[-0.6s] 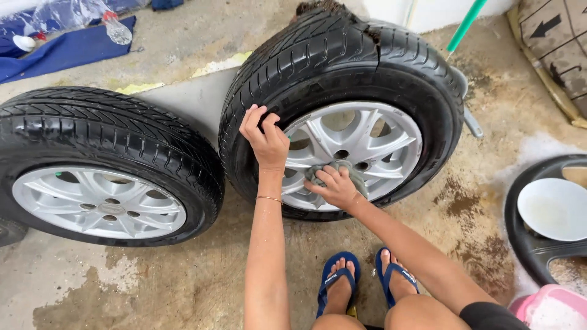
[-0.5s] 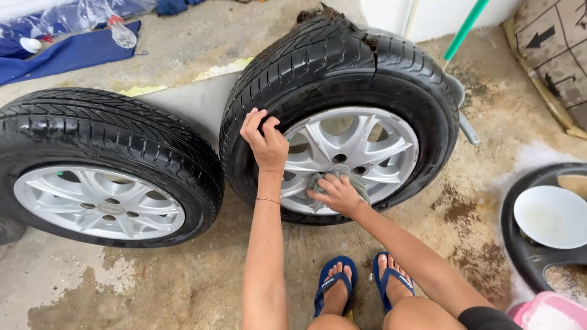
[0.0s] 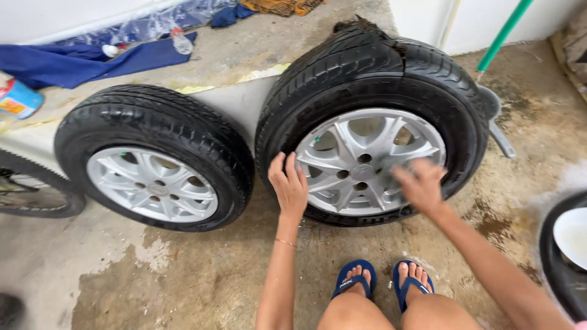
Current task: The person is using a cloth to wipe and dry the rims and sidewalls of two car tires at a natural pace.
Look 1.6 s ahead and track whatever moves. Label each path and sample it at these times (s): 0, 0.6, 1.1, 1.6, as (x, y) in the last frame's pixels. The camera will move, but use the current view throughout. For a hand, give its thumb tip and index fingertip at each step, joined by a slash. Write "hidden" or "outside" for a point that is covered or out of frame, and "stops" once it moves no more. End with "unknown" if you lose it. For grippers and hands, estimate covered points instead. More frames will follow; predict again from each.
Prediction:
grey-green cloth: (396, 174) (369, 122) (384, 142) (335, 201)
left hand: (296, 167)/(293, 153) (300, 175)/(291, 170) (297, 182)/(293, 177) (289, 189)/(289, 186)
right hand: (392, 180)/(383, 175) (363, 132)/(347, 122) (376, 141)/(377, 123) (317, 209)/(309, 200)

